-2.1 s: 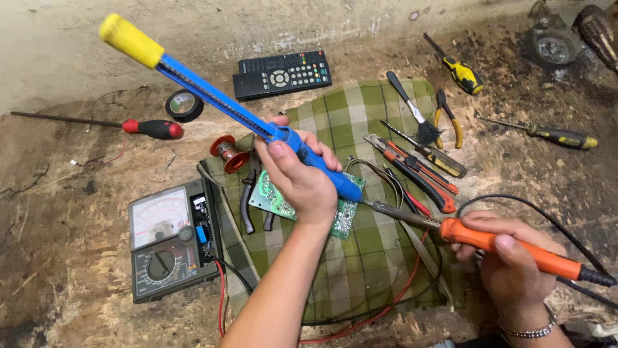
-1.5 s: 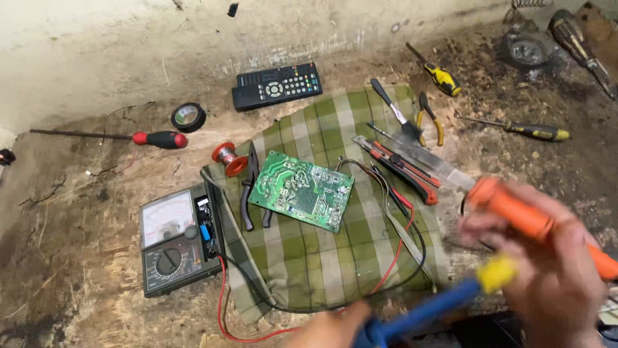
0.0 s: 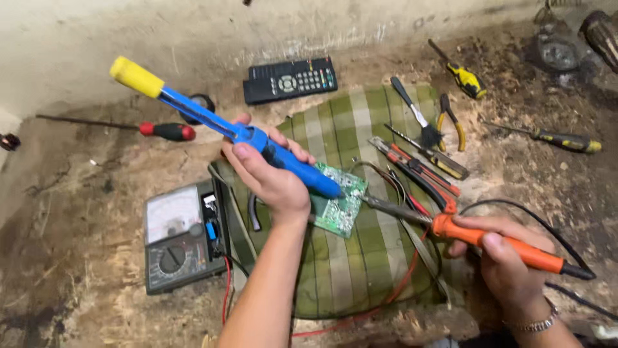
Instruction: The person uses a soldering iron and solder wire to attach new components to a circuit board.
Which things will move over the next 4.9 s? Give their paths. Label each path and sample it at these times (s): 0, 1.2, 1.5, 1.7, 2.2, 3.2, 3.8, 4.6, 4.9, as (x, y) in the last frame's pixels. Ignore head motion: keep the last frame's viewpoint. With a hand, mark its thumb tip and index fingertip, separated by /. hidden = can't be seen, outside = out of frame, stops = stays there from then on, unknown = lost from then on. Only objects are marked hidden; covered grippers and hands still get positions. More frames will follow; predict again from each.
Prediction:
blue desoldering pump: (253, 141) (281, 139) (279, 143) (291, 147) (236, 145) (401, 125) stops
orange soldering iron: (454, 229) (448, 231) (449, 229) (452, 230) (503, 194) outside outside (603, 14) (603, 14)
orange and black utility knife: (415, 175) (415, 175) (415, 175) (415, 175) (415, 175) (415, 175) (415, 175) (422, 183) (425, 186)
left hand: (238, 146)/(250, 120) (269, 148)/(277, 115) (275, 156)/(279, 121) (284, 156)/(290, 126) (210, 166)/(243, 122) (340, 195)/(324, 162) (344, 198)/(321, 170) (330, 183)/(297, 177) (341, 186)/(322, 172)
right hand: (483, 236)/(463, 222) (484, 238)/(463, 227) (483, 238)/(462, 228) (487, 239)/(465, 227) (531, 243)/(515, 197) outside (617, 13)/(598, 26) (409, 159)/(417, 139) (408, 172)/(404, 141)

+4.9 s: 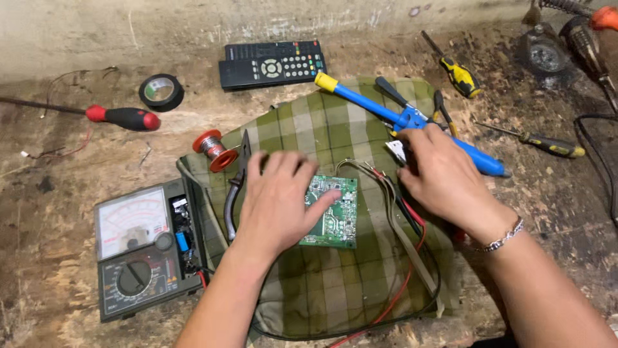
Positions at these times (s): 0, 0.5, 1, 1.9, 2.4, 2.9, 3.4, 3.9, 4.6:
left hand: (340, 190)/(315, 172) (325, 170)/(299, 177) stops
right hand: (406, 173)/(404, 140) (362, 198)/(368, 192) (349, 189)/(354, 192) (350, 185)/(355, 189) (348, 190)/(353, 192) (349, 195)/(354, 199) (355, 192)/(354, 195) (353, 186)/(356, 187) (355, 184)/(353, 187)

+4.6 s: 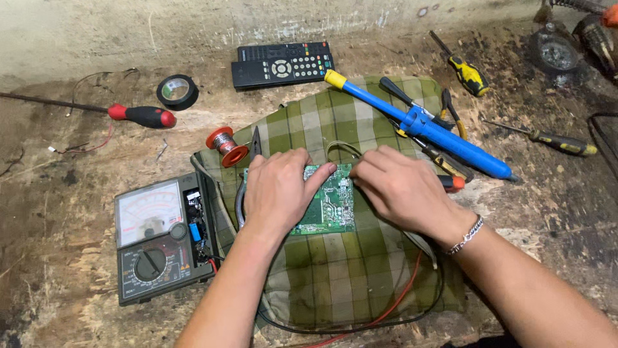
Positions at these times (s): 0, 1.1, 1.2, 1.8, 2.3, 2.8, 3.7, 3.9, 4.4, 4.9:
green circuit board: (316, 202) (317, 200) (317, 201) (316, 198) (320, 199) (322, 199) (318, 200) (319, 205) (337, 231) (337, 231)
orange and black utility knife: (421, 181) (424, 175) (423, 175) (419, 179) (424, 177) (422, 176) (420, 178) (434, 174) (424, 161) (441, 170)
grey ribbon cable: (345, 146) (345, 146) (345, 146) (345, 146) (345, 146) (345, 146) (345, 146) (345, 146) (430, 222) (499, 186)
left hand: (331, 165)/(306, 171) (332, 165)/(307, 170) (333, 166)/(307, 170) (328, 164)/(303, 169) (331, 166)/(306, 169) (330, 166)/(306, 170) (329, 165)/(304, 170) (337, 168)/(311, 175) (308, 158)/(293, 155) (245, 152)/(220, 133)
right hand: (358, 178)/(357, 182) (360, 187)/(357, 189) (359, 186)/(356, 189) (351, 185)/(357, 187) (355, 185)/(358, 186) (352, 185)/(355, 182) (353, 178)/(353, 180) (374, 170)/(373, 168) (434, 113)/(439, 97) (615, 45)/outside

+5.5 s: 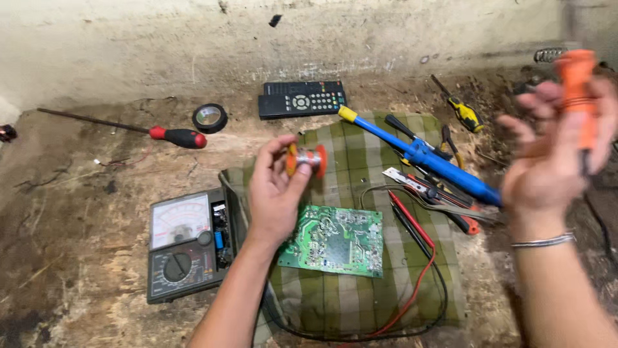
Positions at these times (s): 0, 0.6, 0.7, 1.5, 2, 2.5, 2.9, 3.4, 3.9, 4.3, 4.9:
orange soldering iron: (576, 77) (396, 162) (397, 161) (393, 171) (512, 130) (505, 194) (482, 203) (472, 205) (471, 206) (479, 204) (534, 175)
orange solder wire spool: (307, 160) (350, 203) (347, 215) (354, 220) (325, 219) (329, 232) hidden hidden hidden hidden (289, 187)
left hand: (305, 169)/(294, 141) (355, 199)/(352, 174) (358, 206)/(360, 187) (371, 210)/(366, 194) (346, 202)/(342, 196) (343, 221)/(343, 221) (356, 227)/(349, 229) (354, 229)/(350, 229) (356, 230)/(352, 228) (349, 203)/(347, 210) (358, 182)/(363, 186)
right hand: (574, 113)/(593, 83) (386, 197)/(386, 188) (388, 197)/(389, 190) (394, 207)/(390, 194) (499, 167)/(500, 161) (543, 186)/(525, 187) (506, 187)/(490, 192) (494, 190)/(483, 194) (493, 190)/(479, 193) (507, 187)/(493, 193) (571, 173)/(550, 172)

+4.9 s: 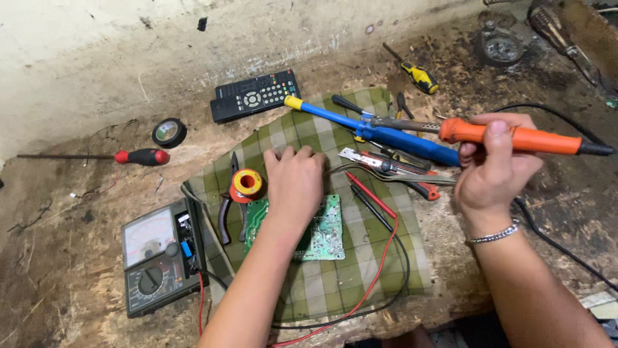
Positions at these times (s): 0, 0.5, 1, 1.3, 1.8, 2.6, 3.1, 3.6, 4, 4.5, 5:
orange soldering iron: (462, 131) (462, 131) (411, 135) (320, 203) (327, 201) (351, 182) (330, 197) (327, 193) stops
green circuit board: (314, 232) (314, 232) (314, 232) (288, 231) (286, 221) (301, 199) (295, 193) (291, 189) stops
left hand: (311, 168)/(318, 171) (326, 191)/(329, 184) (315, 225)/(313, 222) (280, 264)/(278, 262) (280, 261)/(278, 258) (331, 229)/(326, 226) (311, 231)/(311, 227) (314, 227)/(313, 225) (317, 228)/(317, 228) stops
right hand: (499, 122)/(484, 125) (504, 124)/(486, 126) (405, 171)/(392, 140) (325, 272)/(315, 223) (317, 275)/(317, 217) (338, 228)/(330, 198) (332, 237)/(321, 213) (327, 231)/(317, 208) stops

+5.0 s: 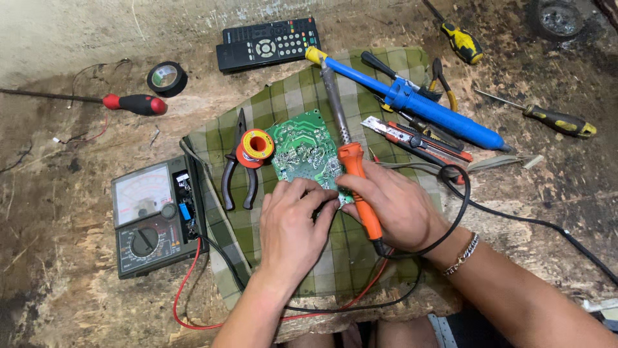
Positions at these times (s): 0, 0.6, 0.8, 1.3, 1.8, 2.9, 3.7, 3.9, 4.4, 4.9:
orange soldering iron: (352, 162) (373, 150) (373, 149) (364, 154) (365, 153) (438, 280) (410, 280) stops
left hand: (334, 203)/(335, 199) (331, 205)/(333, 200) (319, 198)/(324, 193) (322, 200)/(327, 197) (336, 204)/(334, 202) stops
right hand: (344, 204)/(337, 178) (352, 192)/(351, 163) (355, 190)/(353, 161) (347, 187)/(341, 167) (349, 188)/(344, 166) (470, 308)/(456, 265) (427, 310)/(427, 270) (423, 322)/(420, 276) (422, 308)/(421, 278) (433, 316)/(428, 278)

